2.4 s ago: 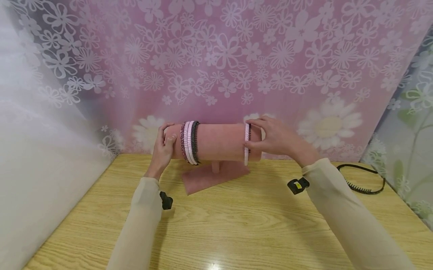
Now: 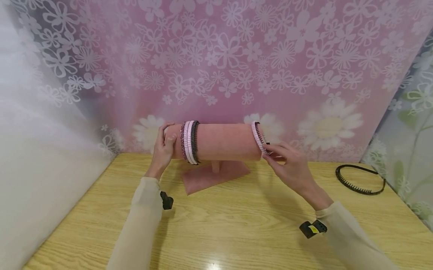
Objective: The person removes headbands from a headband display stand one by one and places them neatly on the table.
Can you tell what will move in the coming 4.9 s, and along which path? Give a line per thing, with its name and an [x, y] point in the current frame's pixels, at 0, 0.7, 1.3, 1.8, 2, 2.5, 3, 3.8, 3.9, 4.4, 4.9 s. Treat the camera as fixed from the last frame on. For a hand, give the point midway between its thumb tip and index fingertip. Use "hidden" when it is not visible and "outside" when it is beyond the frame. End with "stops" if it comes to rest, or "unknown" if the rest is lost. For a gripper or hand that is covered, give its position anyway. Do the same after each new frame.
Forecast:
pink toothed headband: [259, 140] [280, 144] [292, 159] [301, 167] [303, 169] [307, 172] [310, 175] stops
right hand: [268, 153] [286, 160] [299, 173] [306, 181] [308, 182] [312, 185] [315, 188] [314, 188] [312, 186] [307, 173] [297, 162]

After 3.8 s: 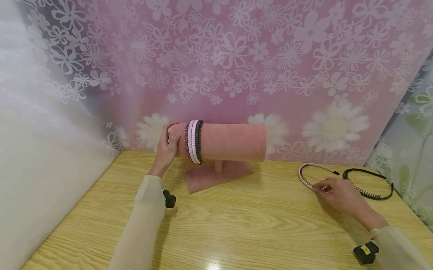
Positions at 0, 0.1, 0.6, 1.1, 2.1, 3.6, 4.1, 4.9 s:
right hand: [317, 191] [316, 189] [311, 175] [302, 164] [276, 147] [240, 132] [230, 131] [214, 128]

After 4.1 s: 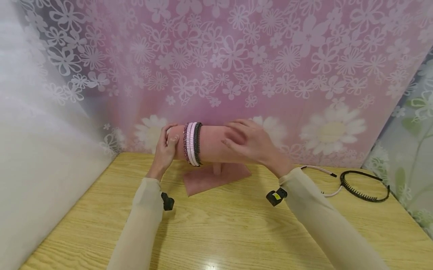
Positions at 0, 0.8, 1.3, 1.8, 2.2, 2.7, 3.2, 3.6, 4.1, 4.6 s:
dark toothed headband: [197, 144] [197, 144] [197, 144] [197, 144] [198, 144] [200, 145] [202, 145] [204, 145] [209, 145] [214, 145]
right hand: [229, 134] [213, 131] [205, 132] [203, 132] unknown

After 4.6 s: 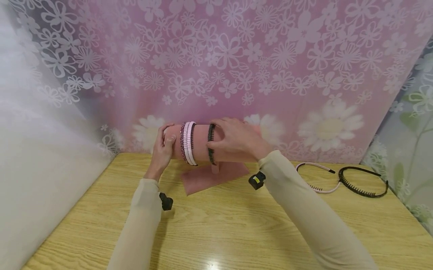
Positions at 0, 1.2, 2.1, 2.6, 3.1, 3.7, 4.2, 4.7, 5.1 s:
dark toothed headband: [211, 144] [221, 145] [231, 144] [239, 144] [245, 145] [249, 145] [253, 145] [255, 144] [257, 143]
right hand: [213, 134] [223, 134] [234, 136] [242, 135] [246, 135] [252, 136] [254, 136] [256, 136] [259, 138]

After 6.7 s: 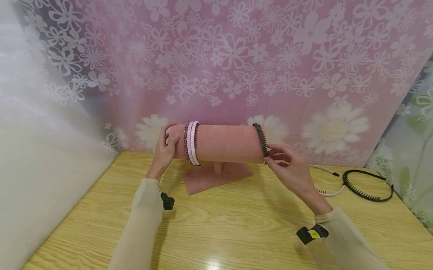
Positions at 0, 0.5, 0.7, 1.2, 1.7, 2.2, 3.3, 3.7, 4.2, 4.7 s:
dark toothed headband: [262, 142] [264, 141] [264, 141] [270, 142] [278, 161] [276, 171] [274, 179] stops
right hand: [271, 154] [273, 153] [273, 152] [279, 156] [284, 172] [283, 183] [279, 193] [282, 176] [281, 155] [267, 145]

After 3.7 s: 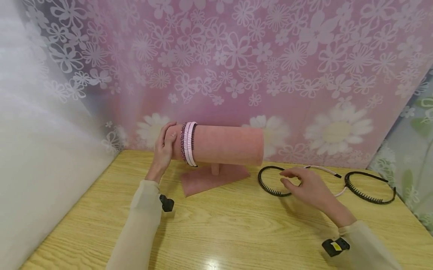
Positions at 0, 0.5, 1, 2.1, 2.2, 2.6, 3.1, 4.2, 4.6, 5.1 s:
right hand: [284, 177] [284, 156] [270, 146] [240, 134] [237, 134] [230, 133] [218, 131] [200, 131] [195, 133] [196, 134]

